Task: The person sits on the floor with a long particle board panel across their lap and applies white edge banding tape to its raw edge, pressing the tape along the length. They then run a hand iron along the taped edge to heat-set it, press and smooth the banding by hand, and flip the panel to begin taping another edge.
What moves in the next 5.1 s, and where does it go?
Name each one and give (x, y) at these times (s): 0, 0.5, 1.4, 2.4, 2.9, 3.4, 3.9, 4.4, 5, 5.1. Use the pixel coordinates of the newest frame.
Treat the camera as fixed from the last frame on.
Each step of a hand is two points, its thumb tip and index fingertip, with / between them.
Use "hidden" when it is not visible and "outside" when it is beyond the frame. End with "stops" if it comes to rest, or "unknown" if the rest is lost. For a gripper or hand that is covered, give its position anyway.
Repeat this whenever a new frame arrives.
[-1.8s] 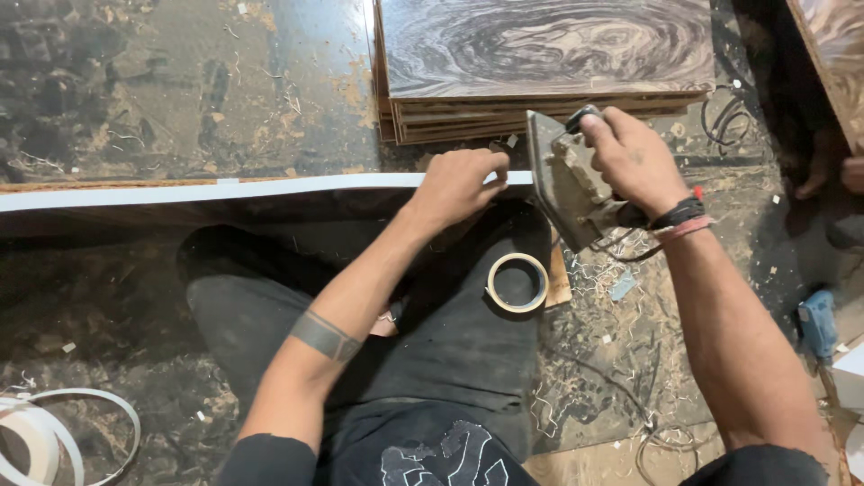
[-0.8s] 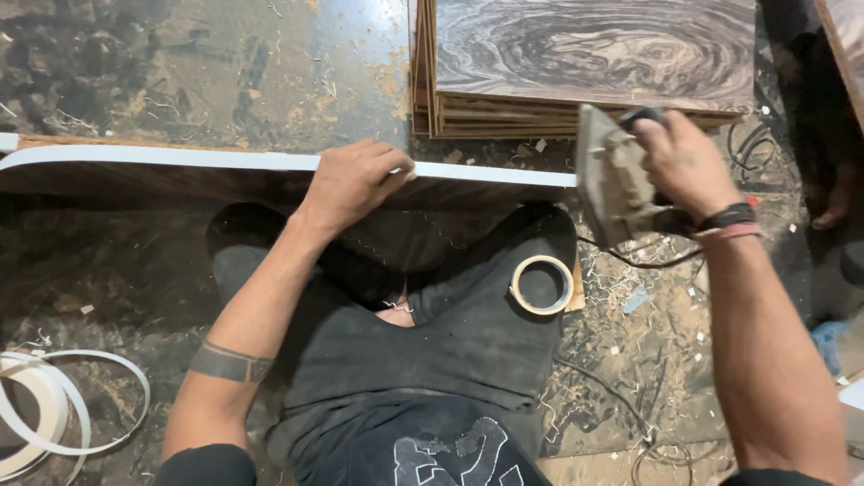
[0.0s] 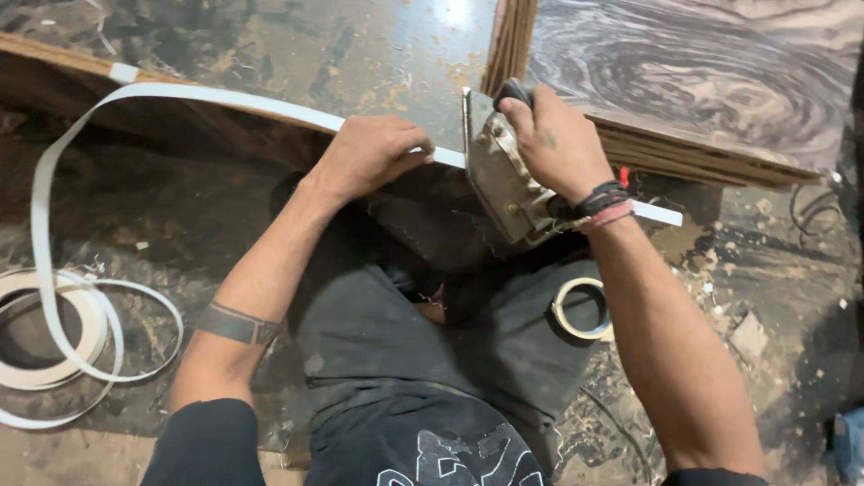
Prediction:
metal hand iron with black handle: (505, 169) (471, 161) (620, 200) (714, 243) (606, 387) (606, 311) (629, 304) stops
long dark particle board panel: (283, 142) (260, 140) (284, 148) (385, 164) (399, 196) (406, 191) (386, 189) (346, 165) stops
white edge banding tape strip: (277, 108) (258, 101) (287, 118) (394, 140) (416, 169) (424, 165) (397, 165) (352, 142) (356, 145) (356, 148)
left hand: (427, 158)/(421, 150) (409, 151)/(399, 142) (401, 157)/(397, 147) (384, 146)/(381, 133) (355, 160)/(352, 151) (357, 154)/(353, 147) (367, 165)/(368, 148) (469, 182)/(467, 164) stops
right hand: (508, 101)/(530, 109) (466, 91)/(494, 100) (653, 141)/(657, 150) (731, 213)/(733, 222) (614, 350)/(615, 363) (587, 329)/(628, 321) (662, 301)/(687, 284) (612, 219)/(618, 205) (627, 220)/(627, 207) (629, 221)/(628, 210)

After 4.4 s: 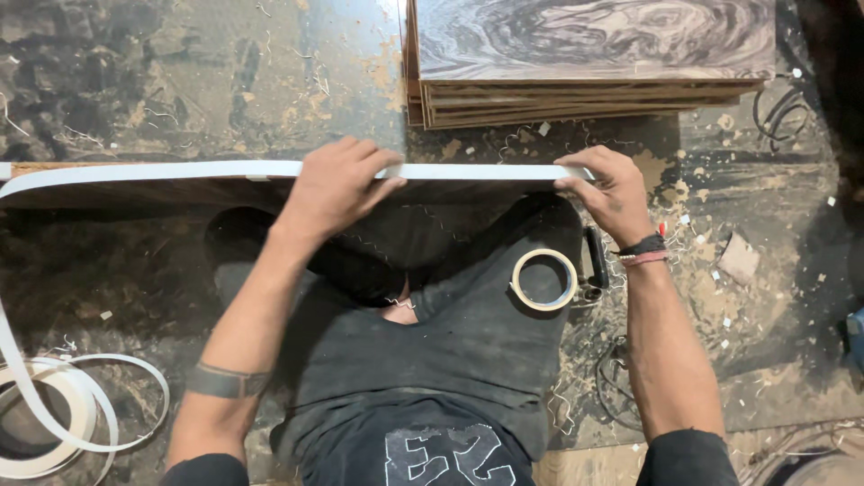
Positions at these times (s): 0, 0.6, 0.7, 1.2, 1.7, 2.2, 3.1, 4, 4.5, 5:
long dark particle board panel: (270, 193) (276, 194) (279, 195) (244, 195) (207, 200) (219, 197) (287, 195) (253, 195) (295, 198) (267, 195)
white edge banding tape strip: (270, 169) (277, 170) (279, 172) (241, 171) (202, 174) (216, 173) (287, 172) (253, 172) (295, 174) (266, 173)
left hand: (399, 179)/(392, 162) (399, 180)/(393, 160) (400, 180)/(394, 161) (375, 178)/(366, 163) (335, 177)/(322, 172) (329, 174)/(323, 171) (496, 161)/(505, 147) (357, 128)/(341, 142) (586, 140)/(552, 145) (388, 127)/(372, 145)
right hand: (558, 180)/(561, 164) (575, 177)/(573, 164) (578, 177)/(576, 166) (584, 132)/(563, 143) (312, 127)/(325, 106) (564, 103)/(553, 125) (638, 73)/(583, 82) (389, 179)/(371, 129) (584, 148)/(580, 121) (439, 161)/(437, 104)

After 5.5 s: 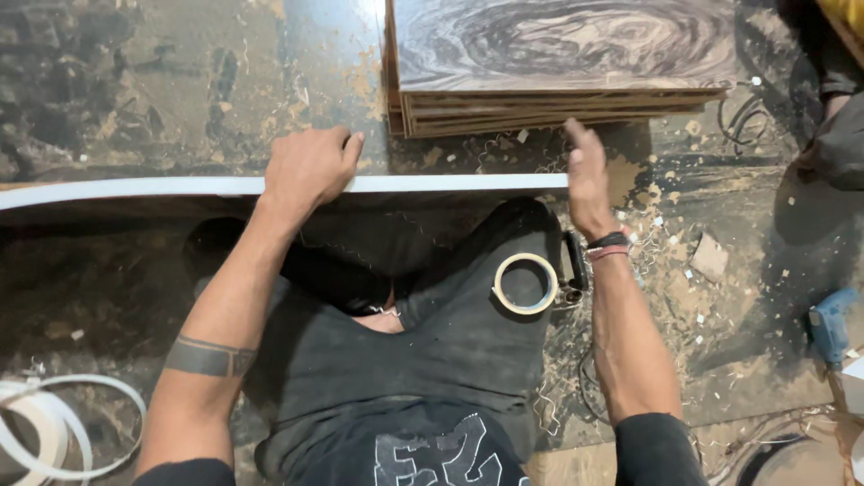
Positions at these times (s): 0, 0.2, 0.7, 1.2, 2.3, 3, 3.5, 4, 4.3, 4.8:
long dark particle board panel: (243, 208) (249, 208) (250, 210) (257, 207) (246, 208) (204, 208) (204, 205) (289, 209) stops
white edge banding tape strip: (243, 185) (250, 187) (250, 186) (257, 185) (245, 185) (200, 185) (203, 184) (303, 186) stops
left hand: (359, 138)/(341, 153) (358, 138)/(342, 151) (361, 140)/(346, 151) (368, 138)/(353, 152) (354, 133)/(339, 151) (346, 137)/(316, 155) (317, 132)/(301, 143) (315, 138)/(301, 148) stops
right hand: (569, 150)/(557, 121) (597, 160)/(573, 154) (586, 179)/(582, 185) (579, 197)/(579, 179) (477, 164)/(481, 109) (538, 155)/(531, 122) (397, 170)/(396, 138) (572, 190)/(571, 170) stops

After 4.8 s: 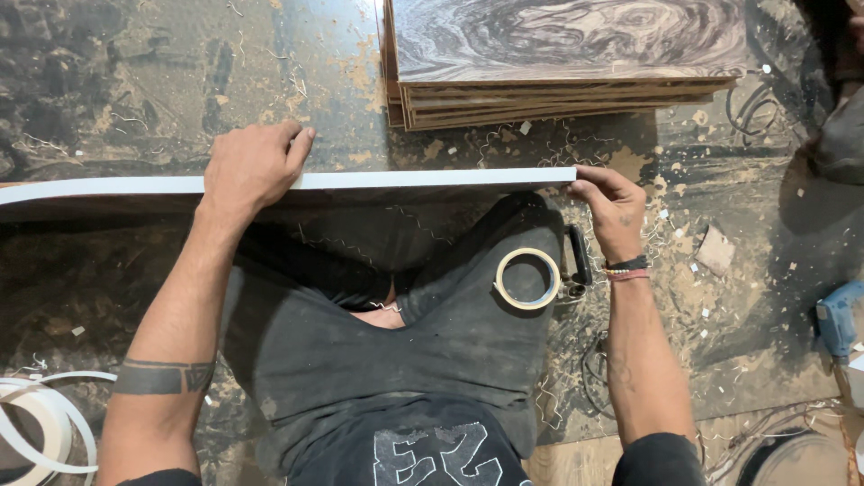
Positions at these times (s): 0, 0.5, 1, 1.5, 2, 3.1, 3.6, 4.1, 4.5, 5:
long dark particle board panel: (283, 207) (281, 207) (214, 209) (176, 204) (222, 196) (404, 185) (388, 199) (307, 205) (367, 199) (356, 201)
white edge banding tape strip: (297, 181) (301, 179) (210, 183) (172, 178) (220, 163) (413, 154) (387, 176) (306, 180) (369, 176) (357, 178)
left hand: (309, 133)/(295, 145) (311, 132)/(298, 141) (323, 134)/(312, 148) (276, 127)/(264, 140) (222, 175)/(209, 152) (410, 174)/(404, 156) (46, 205)/(41, 182) (426, 191)/(427, 165) (474, 179)/(472, 174) (463, 179)/(459, 173)
right hand: (579, 181)/(578, 167) (582, 181)/(572, 198) (466, 143)/(459, 139) (440, 164)/(446, 126) (447, 156)/(450, 137) (560, 163)/(566, 143) (551, 175)/(553, 159) (465, 183)/(464, 158) (601, 210)/(612, 198) (594, 222)/(599, 225)

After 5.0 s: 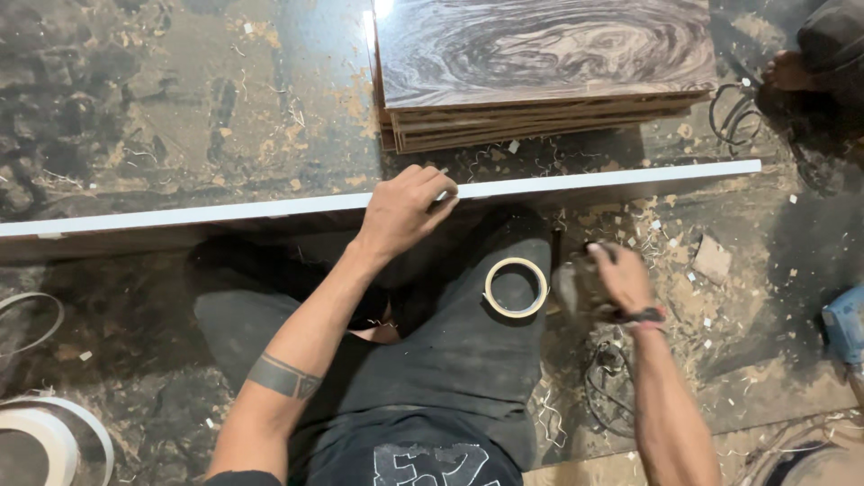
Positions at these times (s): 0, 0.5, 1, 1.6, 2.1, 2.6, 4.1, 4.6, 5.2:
metal hand iron with black handle: (583, 281) (619, 186) (461, 197) (623, 178) (447, 192) (277, 207) (386, 196) (223, 219) (559, 176)
long dark particle board panel: (351, 223) (352, 219) (301, 227) (291, 230) (257, 232) (253, 247) (285, 231) (237, 238) (360, 222)
white edge banding tape strip: (351, 201) (350, 197) (297, 204) (288, 209) (250, 208) (250, 206) (271, 205) (218, 208) (356, 201)
left hand: (453, 198)/(448, 193) (460, 193)/(456, 189) (413, 201)/(409, 193) (401, 202)/(393, 198) (375, 204)/(368, 195) (235, 213)/(227, 201) (209, 218)/(191, 200) (202, 216)/(194, 199) (193, 223)/(182, 211)
right hand: (587, 236)/(593, 239) (645, 122)/(647, 147) (460, 131)/(487, 144) (654, 123)/(653, 138) (469, 136)/(478, 150) (279, 136)/(309, 136) (421, 137)/(428, 142) (223, 157)/(249, 148) (584, 136)/(587, 137)

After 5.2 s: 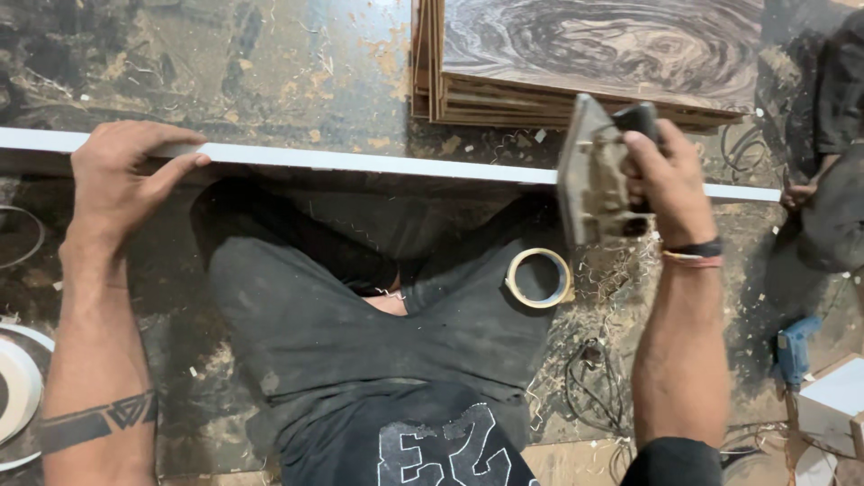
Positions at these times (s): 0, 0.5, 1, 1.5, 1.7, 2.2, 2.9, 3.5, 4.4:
metal hand iron with black handle: (602, 173) (427, 169) (284, 166) (610, 186) (619, 246) (567, 284) (569, 275) (569, 275) hidden
long dark particle board panel: (378, 186) (284, 184) (258, 181) (382, 185) (410, 185) (409, 189) (304, 195) (320, 196) (357, 193)
white edge banding tape strip: (378, 163) (271, 152) (243, 147) (383, 162) (413, 168) (413, 171) (231, 156) (339, 161) (354, 172)
left hand: (201, 158)/(191, 143) (215, 155)/(204, 138) (214, 153)/(203, 131) (191, 158)/(182, 140) (178, 163)/(167, 146) (171, 167)/(160, 150) (217, 163)/(201, 140) (350, 117)/(330, 109) (300, 188)/(282, 117)
right hand: (626, 137)/(627, 138) (440, 126)/(451, 124) (275, 104)/(304, 97) (631, 153)/(632, 152) (639, 239)/(638, 241) (569, 250)/(574, 254) (221, 123)/(233, 72) (594, 152)/(588, 133) (420, 163)/(421, 124)

